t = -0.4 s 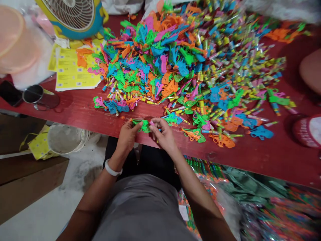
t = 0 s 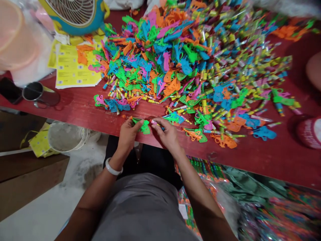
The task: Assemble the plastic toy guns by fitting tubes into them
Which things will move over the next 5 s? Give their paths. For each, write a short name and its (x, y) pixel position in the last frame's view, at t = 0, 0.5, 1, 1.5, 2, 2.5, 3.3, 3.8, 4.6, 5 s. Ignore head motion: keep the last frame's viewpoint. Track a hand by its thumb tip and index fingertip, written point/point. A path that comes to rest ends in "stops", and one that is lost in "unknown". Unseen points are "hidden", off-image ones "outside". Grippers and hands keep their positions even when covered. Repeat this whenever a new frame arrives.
green toy gun: (144, 127) (145, 129) (144, 129) (208, 87) stops
pink-tipped tube: (154, 124) (155, 127) (154, 131) hidden hidden hidden hidden hidden hidden hidden
blue and pink toy gun: (124, 104) (124, 104) (124, 104) (124, 104) (115, 100) (146, 124) (147, 133) (146, 136) (184, 96) hidden
blue-tipped tube: hidden hidden hidden hidden (149, 126) (158, 119) (153, 126) (152, 130) hidden hidden
pink and orange toy gun: (134, 101) (134, 101) (134, 101) (134, 101) (134, 101) (134, 101) (134, 101) (134, 101) (140, 104) (136, 103)
left hand: (146, 120)/(143, 121) (148, 122)/(144, 124) (149, 122)/(145, 125) (124, 109)/(121, 99) (119, 101)/(120, 100) (149, 122)/(145, 120) (146, 127)/(148, 128) (145, 129)/(147, 132) (137, 108)/(139, 103) (133, 107)/(133, 104)
right hand: (152, 125)/(150, 122) (153, 129)/(151, 126) (152, 134)/(149, 131) (194, 109)/(196, 99) (146, 127)/(147, 122) (150, 117)/(152, 120) (151, 126)/(146, 126) (151, 130)/(148, 131) (169, 112)/(162, 105) (153, 101)/(149, 101)

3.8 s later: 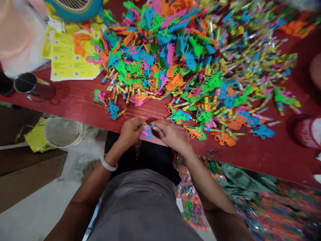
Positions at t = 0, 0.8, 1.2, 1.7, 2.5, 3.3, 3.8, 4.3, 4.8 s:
blue and pink toy gun: (146, 133) (188, 91) hidden hidden hidden hidden hidden hidden hidden
pink and orange toy gun: (139, 99) (142, 99) (137, 98) (140, 112) (143, 121) (143, 121) (188, 93) (186, 102) (186, 102)
yellow tube: hidden hidden (153, 95) (153, 104) (154, 120) (152, 120) hidden hidden hidden
blue toy gun: (113, 110) (113, 110) (113, 110) (113, 110) (113, 110) (113, 110) (113, 108) (122, 110) (131, 113)
yellow tube: hidden hidden hidden hidden hidden hidden hidden (124, 105) (142, 117)
left hand: (146, 125)/(148, 128) (137, 104)/(139, 99) (134, 102)/(134, 99) (140, 110)/(139, 111) (148, 117)/(146, 118) (146, 118)/(144, 118) (128, 108)/(119, 104) unknown
right hand: (152, 126)/(148, 127) (171, 108)/(164, 101) (155, 97)/(150, 96) unknown

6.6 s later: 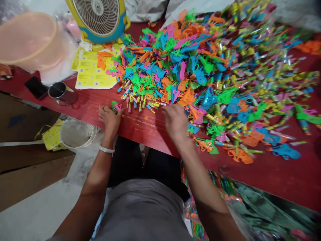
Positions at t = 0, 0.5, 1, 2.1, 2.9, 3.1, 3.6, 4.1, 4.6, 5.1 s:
green and pink toy gun: (116, 107) (125, 118) (134, 127) (142, 127) (145, 129) (159, 129) hidden hidden hidden hidden
blue-tipped tube: hidden (152, 106) (150, 112) (158, 130) (156, 135) (169, 129) hidden hidden hidden hidden
green toy gun: hidden hidden hidden hidden hidden hidden hidden (130, 79) (130, 87) (145, 127)
yellow tube with blue tip: hidden hidden hidden hidden hidden hidden hidden (160, 110) (164, 113) (157, 131)
left hand: (120, 110)/(111, 108) (128, 123)/(123, 113) (131, 126)/(128, 119) (149, 127)/(146, 127) (150, 129)/(148, 130) (156, 125)/(155, 127) (135, 108)/(134, 98) (136, 84)/(133, 84) (129, 85)/(127, 86) (149, 121)/(146, 123)
right hand: (168, 110)/(163, 107) (153, 107)/(152, 105) (144, 115)/(145, 110) (152, 132)/(150, 127) (152, 135)/(151, 134) (173, 129)/(168, 126) (160, 110)/(155, 105) (157, 110)/(156, 107) (166, 110)/(167, 112) (152, 129)/(154, 130)

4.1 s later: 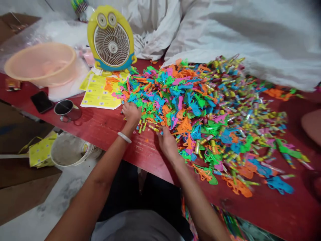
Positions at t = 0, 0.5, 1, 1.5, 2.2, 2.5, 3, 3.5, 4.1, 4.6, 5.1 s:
green toy gun: (133, 100) (134, 109) (146, 149) (148, 154) (199, 131) (224, 125) stops
yellow tube with blue tip: (160, 133) (166, 139) (159, 156) (160, 153) hidden hidden hidden hidden hidden hidden hidden
green and orange toy gun: hidden hidden hidden hidden hidden hidden (133, 110) (147, 134) (149, 146) (150, 149) (150, 149)
yellow tube with blue tip: hidden hidden hidden hidden hidden (163, 130) (152, 129) (154, 142) (163, 153) stops
left hand: (140, 106)/(137, 106) (134, 109)/(132, 109) (151, 145)/(148, 146) (153, 149)/(150, 150) (148, 129)/(146, 128) (133, 110)/(128, 109) (137, 114)/(133, 112) (152, 139)/(148, 137) (154, 145)/(151, 146) (158, 150)/(153, 148) (158, 149)/(155, 148)
right hand: (158, 133)/(157, 129) (169, 136)/(169, 137) (154, 153)/(155, 153) (154, 153)/(154, 152) (207, 146)/(205, 140) (166, 132)/(162, 125) (151, 129)/(150, 128) (153, 144)/(150, 137) (157, 154)/(154, 149) stops

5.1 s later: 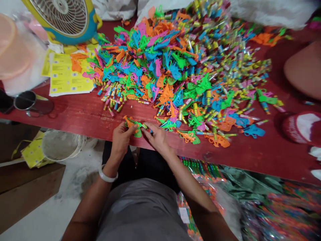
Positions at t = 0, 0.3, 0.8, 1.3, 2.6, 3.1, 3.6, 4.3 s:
green and orange toy gun: (134, 127) (133, 128) (213, 88) (216, 91) stops
bunch of small tubes: hidden hidden hidden (141, 109) (118, 114) (138, 115) (141, 120) (146, 114)
left hand: (139, 124)/(137, 124) (140, 124)/(137, 125) (120, 110)/(116, 104) (117, 108)/(117, 101) (104, 118)/(107, 117) (113, 153)/(130, 143) (122, 118)/(131, 112) (110, 84)/(107, 74)
right hand: (143, 129)/(140, 124) (144, 132)/(139, 126) (204, 100)/(210, 89) (138, 108)/(143, 104) (116, 114)/(115, 114) (129, 110)/(132, 112) (135, 114)/(137, 116) (137, 112)/(138, 112)

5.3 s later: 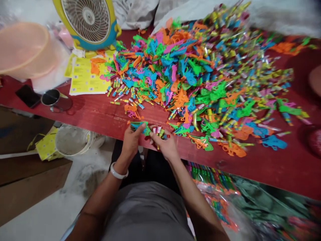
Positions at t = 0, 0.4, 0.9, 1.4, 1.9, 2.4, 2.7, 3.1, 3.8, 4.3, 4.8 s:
bunch of small tubes: (159, 133) (161, 133) (159, 135) (239, 122) (140, 115) (144, 128) (155, 123) (161, 135) (161, 132) (160, 136) (172, 115)
green and blue toy gun: (141, 128) (144, 135) (143, 135) hidden hidden hidden hidden hidden hidden hidden hidden
orange and pink toy gun: (132, 111) (132, 111) (132, 111) (136, 112) (129, 110) (133, 115) (143, 130) (142, 130) (144, 133) (146, 132) (231, 96)
left hand: (147, 125)/(145, 126) (150, 132)/(147, 131) (149, 132)/(144, 132) (136, 106)/(137, 104) (127, 110)/(124, 104) (133, 118)/(137, 120) (143, 125)/(143, 129) (146, 126)/(145, 127) (151, 132)/(150, 132) (153, 131)/(149, 132) (131, 106)/(131, 98)
right hand: (150, 132)/(151, 128) (152, 134)/(157, 137) (151, 136)/(154, 140) (224, 106)/(226, 105) (138, 115)/(138, 115) (137, 129)/(136, 127) (146, 123)/(147, 120) (150, 134)/(149, 132) (151, 134)/(158, 141) (150, 137)/(156, 143) (164, 111)/(165, 109)

